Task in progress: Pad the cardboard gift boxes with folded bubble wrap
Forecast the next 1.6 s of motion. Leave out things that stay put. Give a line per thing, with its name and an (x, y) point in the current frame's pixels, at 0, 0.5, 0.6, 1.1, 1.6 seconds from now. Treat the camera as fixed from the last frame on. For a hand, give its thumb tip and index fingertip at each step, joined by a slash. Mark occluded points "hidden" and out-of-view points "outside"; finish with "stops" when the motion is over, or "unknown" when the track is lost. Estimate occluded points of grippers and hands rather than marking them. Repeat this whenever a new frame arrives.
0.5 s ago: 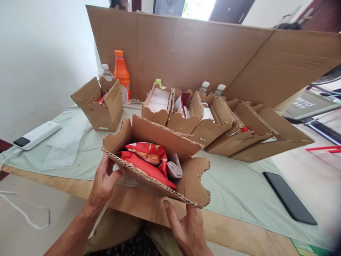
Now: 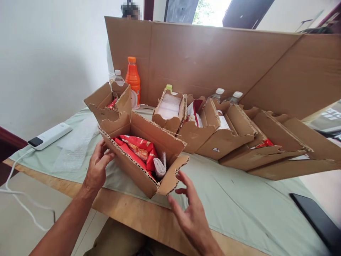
cardboard box with red snack packets: (141, 155) (145, 141) (140, 136) (136, 121) (139, 114)
left hand: (114, 153)/(113, 138) (123, 126)/(125, 118) (124, 127)/(127, 120) (117, 122)/(124, 120) (129, 131)/(128, 130)
right hand: (170, 193)/(177, 169) (157, 172)/(158, 164) (152, 172)/(155, 152) (141, 155)/(151, 135) (144, 160)/(145, 144)

